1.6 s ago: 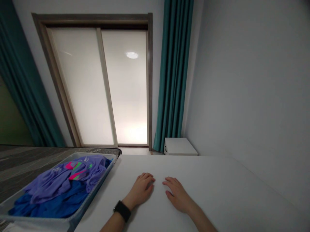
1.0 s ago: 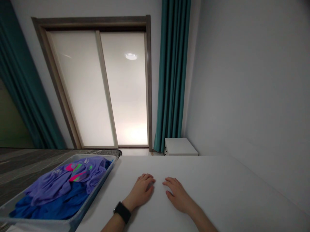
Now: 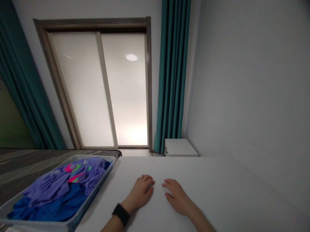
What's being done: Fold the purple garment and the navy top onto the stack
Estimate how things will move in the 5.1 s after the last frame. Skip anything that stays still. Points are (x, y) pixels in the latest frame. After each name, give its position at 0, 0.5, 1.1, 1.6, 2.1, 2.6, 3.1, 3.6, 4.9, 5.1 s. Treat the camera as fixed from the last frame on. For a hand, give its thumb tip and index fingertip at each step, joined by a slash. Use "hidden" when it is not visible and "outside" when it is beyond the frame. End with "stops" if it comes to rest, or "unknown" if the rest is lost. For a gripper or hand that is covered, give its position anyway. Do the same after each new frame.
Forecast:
purple T-shirt with neon print: (67, 178) (67, 178) (67, 178) (67, 178) (67, 178) (67, 178) (69, 179) (44, 190) (36, 203) (54, 198)
left hand: (150, 190)/(156, 185) (150, 191)/(156, 185) (150, 191)/(156, 185) (152, 192)/(155, 189) (127, 216)/(129, 214) (73, 182)/(84, 175) (80, 172)/(83, 173) (47, 203)/(65, 188) unknown
right hand: (168, 195)/(162, 186) (168, 196)/(162, 186) (168, 196)/(162, 187) (167, 195)/(161, 187) (163, 200)/(158, 192) (162, 200)/(158, 192) (121, 202)/(112, 190) (70, 196)/(69, 190) (76, 194)/(68, 184) (74, 191)/(72, 182)

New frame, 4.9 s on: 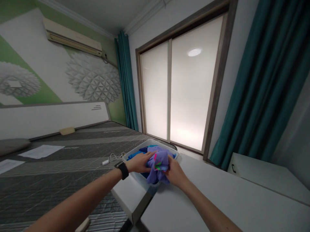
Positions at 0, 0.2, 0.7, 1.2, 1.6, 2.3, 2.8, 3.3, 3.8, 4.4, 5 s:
purple T-shirt with neon print: (158, 164) (161, 165) (189, 172) (243, 209) (260, 220) (263, 212) (270, 221) (260, 216) (266, 219) (246, 199) (264, 210)
right hand: (162, 167)/(158, 157) (162, 165)/(160, 157) (186, 158)/(186, 152) (241, 189)/(233, 184) (267, 210)/(252, 208) outside/(303, 209) (265, 220)/(255, 205) outside/(277, 209) outside/(236, 200) (291, 231)/(265, 217) (257, 230)/(240, 206)

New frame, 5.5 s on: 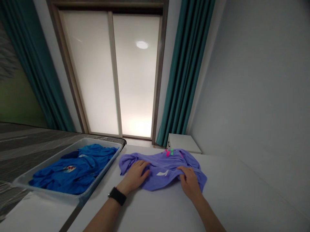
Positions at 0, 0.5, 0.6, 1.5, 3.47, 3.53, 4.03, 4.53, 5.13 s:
purple T-shirt with neon print: (165, 168) (164, 166) (164, 167) (173, 185) (174, 167) (170, 155) (161, 157) (159, 164) (163, 160)
left hand: (149, 174)/(150, 165) (153, 185)/(155, 171) (153, 192)/(157, 172) (151, 168)/(152, 168) (157, 137)/(160, 140) (159, 132)/(162, 133) (148, 146)/(145, 158) (148, 158)/(149, 156) (144, 158)/(140, 162)
right hand: (182, 173)/(175, 170) (182, 173)/(176, 166) (184, 171)/(178, 166) (163, 184)/(160, 190) (176, 150)/(175, 149) (180, 141)/(177, 138) (182, 152)/(179, 153) (175, 166)/(172, 166) (182, 165)/(177, 165)

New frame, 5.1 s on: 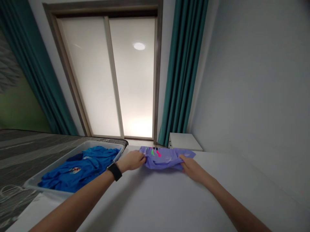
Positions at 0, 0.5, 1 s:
purple T-shirt with neon print: (164, 159) (165, 167) (167, 163)
left hand: (146, 157)/(142, 161) (143, 171)/(145, 159) (139, 158)/(142, 151)
right hand: (182, 163)/(178, 163) (186, 186)/(178, 170) (191, 184)/(183, 176)

